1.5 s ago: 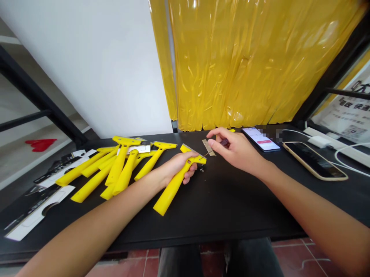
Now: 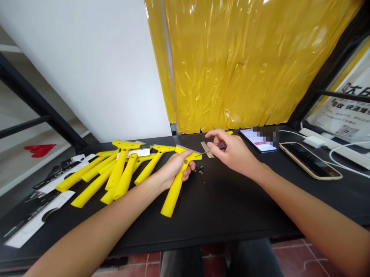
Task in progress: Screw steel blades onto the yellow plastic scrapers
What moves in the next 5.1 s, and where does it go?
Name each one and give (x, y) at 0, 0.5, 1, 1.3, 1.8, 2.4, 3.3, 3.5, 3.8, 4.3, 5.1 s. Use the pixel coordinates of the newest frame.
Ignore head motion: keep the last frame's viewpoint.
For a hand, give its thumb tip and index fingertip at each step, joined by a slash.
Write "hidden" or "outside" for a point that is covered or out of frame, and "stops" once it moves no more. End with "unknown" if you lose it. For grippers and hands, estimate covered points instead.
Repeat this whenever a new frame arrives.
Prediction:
yellow plastic scraper: (178, 181) (170, 170) (174, 170) (174, 172) (175, 158) (177, 160) (180, 175) (180, 174) (180, 175) (180, 176) (185, 185)
small purple-handled screwdriver: (217, 148) (210, 145) (212, 145) (212, 146) (221, 131) (218, 134) (218, 146) (217, 148) (215, 150) (214, 151) (214, 148)
steel scraper blade: (188, 148) (182, 137) (188, 138) (188, 139) (203, 161) (204, 162) (195, 143) (194, 142) (194, 141) (194, 142) (198, 152)
yellow plastic blade clamp plate: (189, 153) (180, 142) (186, 144) (186, 144) (198, 161) (199, 161) (194, 148) (194, 147) (193, 147) (193, 147) (199, 156)
left hand: (194, 151)/(194, 163) (187, 147)/(185, 154) (192, 145)/(190, 152) (192, 146)/(191, 154) (191, 161)/(194, 162) (193, 161)/(196, 160) (198, 148)/(198, 153) (197, 147)/(198, 153) (197, 147)/(196, 152) (197, 148)/(196, 153) (203, 156)/(203, 162)
right hand: (210, 145)/(206, 140) (209, 144)/(207, 144) (210, 146)/(208, 146) (210, 147)/(208, 148) (223, 125)/(219, 131) (221, 129)/(218, 133) (213, 149)/(211, 148) (211, 151)/(209, 148) (211, 154)/(208, 151) (210, 155)/(207, 152) (211, 148)/(210, 148)

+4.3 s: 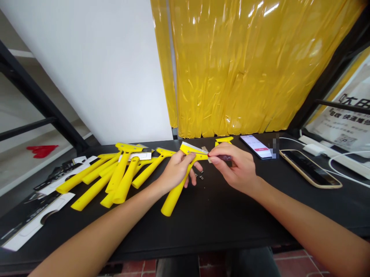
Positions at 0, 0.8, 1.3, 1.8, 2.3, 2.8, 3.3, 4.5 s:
yellow plastic scraper: (181, 181) (186, 190) (188, 191) (188, 191) (188, 194) (188, 193) stops
steel scraper blade: (195, 147) (199, 157) (207, 163) (208, 163) (211, 168) (211, 168) (211, 168) (204, 161)
yellow plastic blade clamp plate: (194, 152) (200, 161) (206, 168) (206, 168) (209, 173) (209, 172) (209, 172) (204, 165)
left hand: (199, 153)/(197, 158) (205, 161)/(204, 167) (208, 168)/(209, 183) (208, 168)/(211, 176) (211, 172)/(215, 180) (211, 171)/(214, 180) (211, 171)/(214, 180) (205, 163)/(205, 170)
right hand: (212, 161)/(209, 158) (212, 154)/(211, 154) (212, 155)/(213, 158) (215, 154)/(213, 151) (218, 155)/(213, 141) (217, 157)/(211, 143) (214, 157)/(210, 151) (212, 154)/(209, 152)

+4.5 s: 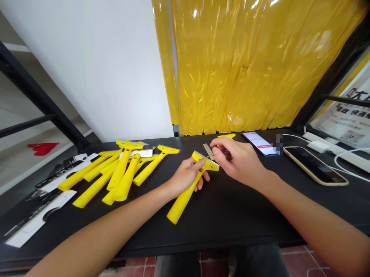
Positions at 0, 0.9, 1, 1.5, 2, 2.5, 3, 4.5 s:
yellow plastic scraper: (188, 189) (188, 189) (188, 188) (188, 188) (179, 172) (176, 167) (182, 171) (186, 177)
small purple-handled screwdriver: (219, 155) (218, 156) (217, 155) (218, 154) (213, 150) (209, 147) (215, 144) (217, 141)
steel scraper blade: (206, 158) (208, 159) (208, 159) (208, 160) (191, 141) (194, 141) (196, 142) (211, 159)
yellow plastic blade clamp plate: (206, 162) (206, 164) (206, 163) (206, 163) (189, 145) (188, 140) (194, 147) (204, 157)
left hand: (208, 160)/(207, 167) (208, 163)/(207, 168) (207, 162)/(206, 167) (206, 161)/(206, 167) (187, 149)/(189, 150) (184, 142)/(186, 150) (190, 143)/(191, 151) (201, 154)/(199, 157)
right hand: (215, 151)/(212, 148) (214, 154)/(211, 148) (214, 155)/(210, 147) (215, 152)/(210, 143) (210, 151)/(205, 150) (212, 144)/(217, 158) (216, 142)/(215, 144) (217, 138)/(216, 138)

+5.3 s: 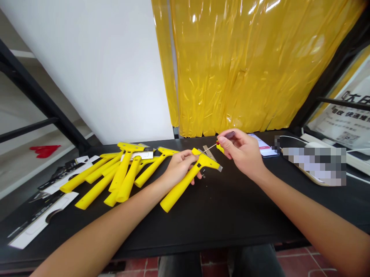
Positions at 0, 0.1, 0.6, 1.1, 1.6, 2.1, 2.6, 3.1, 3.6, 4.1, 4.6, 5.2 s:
yellow plastic scraper: (187, 180) (186, 181) (188, 183) (191, 186) (192, 187) (192, 186) (191, 186) (185, 177) stops
small purple-handled screwdriver: (219, 142) (218, 143) (218, 146) (219, 151) (220, 152) (217, 147) (223, 142) (222, 155) (226, 156) (227, 156) (233, 147) (220, 155)
steel scraper blade: (213, 162) (213, 162) (213, 164) (220, 169) (219, 170) (219, 168) (218, 167) (214, 163) (214, 168) (212, 160) (212, 143) (207, 151)
yellow plastic blade clamp plate: (206, 160) (206, 160) (207, 163) (212, 168) (211, 168) (210, 166) (209, 166) (205, 158) (204, 162) (202, 157) (201, 156) (202, 159)
left hand: (201, 157)/(201, 160) (200, 157)/(201, 160) (203, 160)/(202, 162) (206, 164)/(206, 167) (206, 164)/(207, 167) (205, 163)/(206, 166) (205, 163)/(205, 166) (200, 156)/(200, 159) (202, 157)/(200, 162) (198, 154)/(198, 157) (197, 153)/(196, 156) (199, 155)/(198, 159)
right hand: (219, 139)/(219, 140) (218, 140)/(218, 141) (218, 146)/(216, 148) (216, 146)/(217, 151) (216, 152)/(216, 144) (214, 147)/(215, 147) (227, 133)/(224, 142) (206, 154)/(213, 162) (206, 156)/(213, 163) (213, 169)/(210, 163) (217, 153)/(216, 151) (212, 157)/(212, 155)

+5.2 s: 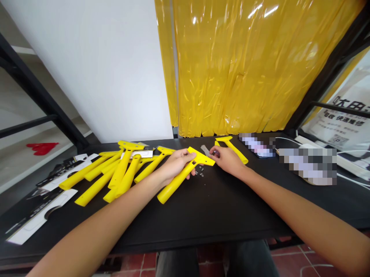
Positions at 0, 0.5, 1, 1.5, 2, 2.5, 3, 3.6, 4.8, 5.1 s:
yellow plastic scraper: (182, 175) (183, 176) (183, 177) (184, 175) (184, 175) (184, 176) (185, 175) (185, 172) (184, 167) (183, 164)
small purple-handled screwdriver: (219, 155) (217, 158) (225, 162) (228, 171) (228, 169) (229, 167) (231, 167) (231, 167) (230, 174) (227, 176)
yellow plastic blade clamp plate: (201, 158) (202, 159) (202, 160) (205, 161) (205, 162) (206, 166) (206, 165) (204, 161) (202, 156) (200, 155)
left hand: (198, 154)/(197, 158) (200, 155)/(199, 159) (200, 155)/(198, 159) (201, 154)/(201, 158) (200, 155)/(201, 159) (205, 163)/(203, 164) (206, 165)/(197, 170) (200, 155)/(200, 166) (195, 150)/(194, 151) (196, 151)/(190, 143)
right hand: (210, 156)/(210, 154) (209, 160)/(207, 155) (205, 154)/(205, 164) (204, 155)/(207, 166) (204, 156)/(211, 167) (207, 166)/(203, 170) (210, 168)/(207, 166) (209, 164)/(204, 165) (209, 157)/(204, 164) (207, 156)/(201, 165)

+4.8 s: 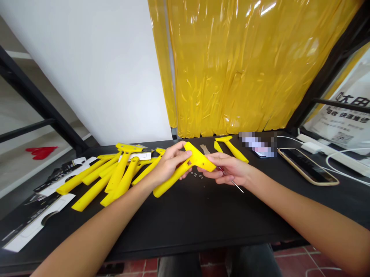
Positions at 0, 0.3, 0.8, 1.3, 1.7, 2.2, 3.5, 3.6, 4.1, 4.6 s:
yellow plastic scraper: (182, 170) (180, 167) (183, 164) (183, 164) (184, 165) (181, 156) (178, 177) (178, 177) (175, 183) (176, 183)
small purple-handled screwdriver: (228, 176) (225, 178) (222, 175) (223, 177) (221, 176) (217, 168) (228, 138) (233, 134) (223, 151) (223, 152)
yellow plastic blade clamp plate: (200, 158) (198, 157) (201, 154) (202, 153) (203, 155) (201, 157) (209, 151) stops
left hand: (193, 152)/(192, 152) (193, 153)/(187, 144) (198, 159)/(194, 143) (198, 160)/(196, 144) (201, 165)/(199, 145) (191, 152)/(187, 160) (194, 156)/(193, 164) (197, 156)/(192, 166) (195, 160)/(190, 172) (195, 159)/(192, 168)
right hand: (207, 159)/(202, 166) (205, 158)/(199, 167) (205, 151)/(194, 146) (204, 162)/(194, 148) (204, 163)/(198, 149) (199, 172)/(197, 148) (221, 136)/(222, 119) (226, 129)/(225, 116) (224, 131)/(218, 135) (213, 145)/(208, 148)

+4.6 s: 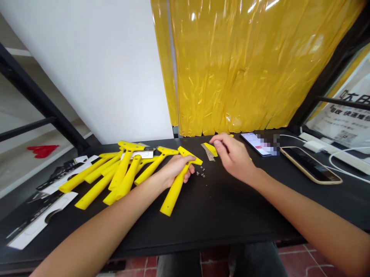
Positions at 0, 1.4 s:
yellow plastic scraper: (178, 182) (197, 165)
left hand: (197, 158)/(194, 167) (190, 149)/(189, 150)
right hand: (216, 144)/(211, 146) (199, 170)/(212, 176)

